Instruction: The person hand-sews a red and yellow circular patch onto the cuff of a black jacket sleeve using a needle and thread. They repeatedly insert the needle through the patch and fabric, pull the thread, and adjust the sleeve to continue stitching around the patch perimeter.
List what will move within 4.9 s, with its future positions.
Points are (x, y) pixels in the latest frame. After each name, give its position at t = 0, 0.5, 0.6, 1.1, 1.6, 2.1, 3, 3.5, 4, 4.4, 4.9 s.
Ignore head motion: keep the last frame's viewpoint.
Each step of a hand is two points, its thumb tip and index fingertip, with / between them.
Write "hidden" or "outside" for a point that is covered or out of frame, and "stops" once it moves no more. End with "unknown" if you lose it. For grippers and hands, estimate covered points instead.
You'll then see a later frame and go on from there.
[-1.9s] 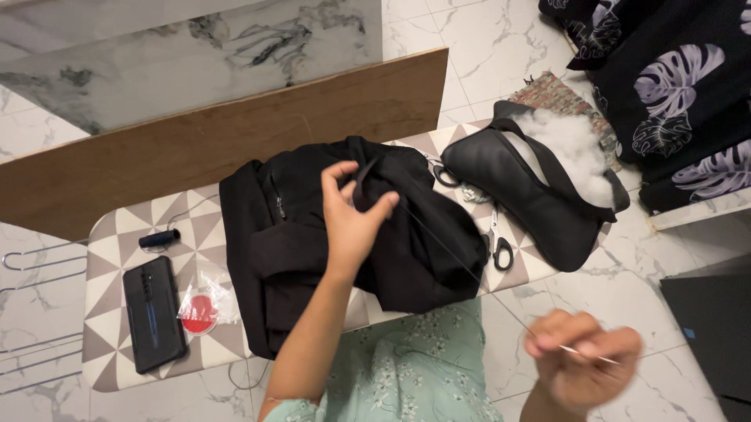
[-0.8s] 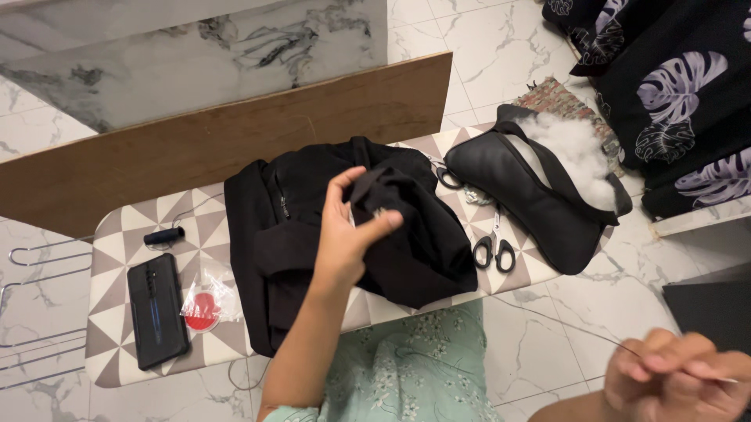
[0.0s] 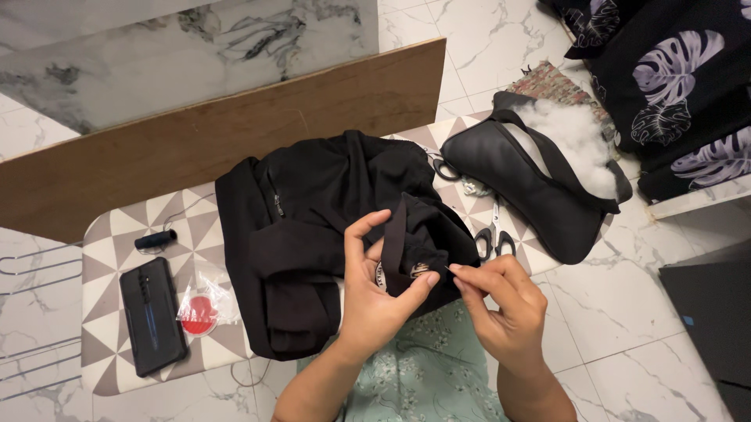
sewing needle with dark thread: (451, 270) (448, 272) (448, 273) (449, 275) (453, 277) (455, 277) (455, 277) (459, 279) stops
left hand: (435, 277)/(389, 213) (433, 270)/(393, 215) (433, 270)/(393, 214) (434, 270)/(396, 215) (439, 273)/(402, 216) (440, 273)/(403, 216) (442, 273)/(406, 216) (443, 275)/(409, 216) (443, 274)/(411, 217) (445, 275)/(412, 218) (447, 279)/(419, 221)
right hand: (456, 276)/(458, 264) (458, 280)/(459, 268) (458, 282)/(458, 270) (460, 282)/(460, 270) (469, 286)/(465, 274) (470, 285)/(466, 272) (471, 288)/(467, 275) (474, 291)/(471, 279) (473, 291)/(470, 280) stops

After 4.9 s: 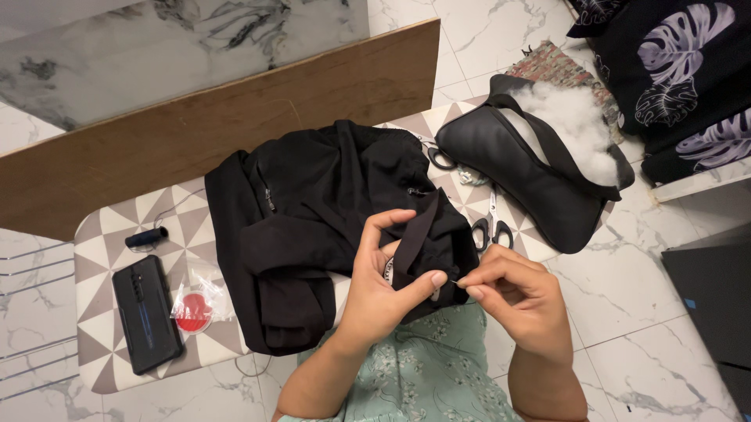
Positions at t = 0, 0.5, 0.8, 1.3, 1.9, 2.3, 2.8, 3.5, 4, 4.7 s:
sewing needle with dark thread: (455, 282) (456, 276) (461, 275) (450, 263) (519, 261) (517, 267) (515, 275) (481, 279) (489, 298) (636, 331)
left hand: (442, 278)/(413, 218) (443, 271)/(412, 214) (447, 271)/(415, 212) (446, 262)/(408, 210) (446, 253)/(412, 200) (439, 260)/(416, 201) (442, 258)/(418, 200) (444, 257)/(406, 200) (444, 257)/(407, 199) (395, 200)/(366, 167)
right hand: (473, 289)/(467, 283) (468, 284)/(472, 278) (475, 280)/(479, 276) (453, 264)/(458, 257) (556, 259)/(556, 250) outside (529, 271)/(526, 268) (484, 280)/(496, 271) (512, 322)/(506, 306) (721, 416)/(722, 370)

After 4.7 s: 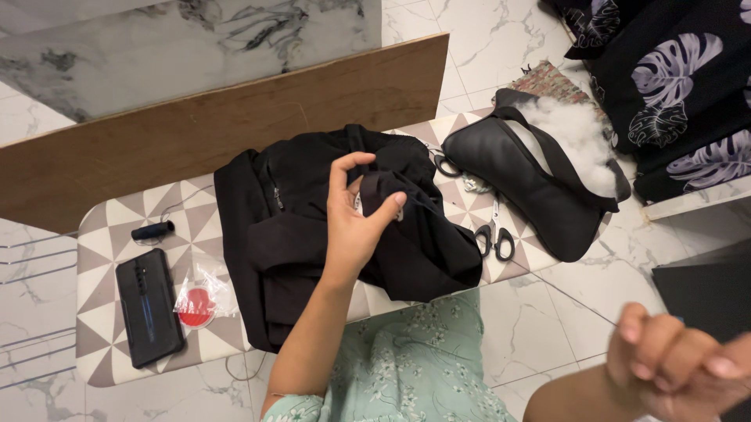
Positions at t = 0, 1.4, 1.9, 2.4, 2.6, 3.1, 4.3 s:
sewing needle with dark thread: (628, 331) hidden hidden (470, 257) (466, 262) (453, 273) hidden
left hand: (403, 197)/(376, 164) (412, 218)/(413, 195) (437, 247)/(438, 218) (436, 245)/(440, 219) (441, 248)/(443, 221) (441, 242)/(441, 215) (434, 269)/(399, 178)

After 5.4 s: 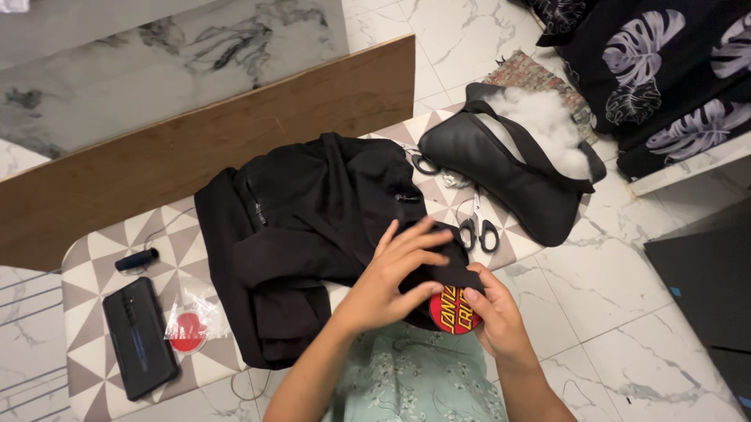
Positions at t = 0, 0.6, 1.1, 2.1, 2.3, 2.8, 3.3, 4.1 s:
black jacket: (329, 244) (339, 242) (338, 242) (339, 238) (339, 237) (338, 238) (339, 237) (340, 255)
red and yellow round patch: (455, 309) (444, 307) (451, 302) (454, 301) (452, 299) (449, 300) (445, 302) (433, 247)
left hand: (433, 286)/(434, 261) (453, 245)/(450, 232) (443, 294)/(452, 259) (425, 302)/(451, 235) (425, 300)/(450, 230) (424, 293)/(448, 231) (424, 297)/(445, 233) (372, 193)/(366, 162)
right hand: (469, 289)/(459, 274) (461, 308)/(449, 272) (463, 283)/(460, 280) (475, 276)/(468, 273) (473, 276)/(466, 271) (470, 276)/(464, 274) (462, 276)/(459, 276) (459, 234)/(458, 230)

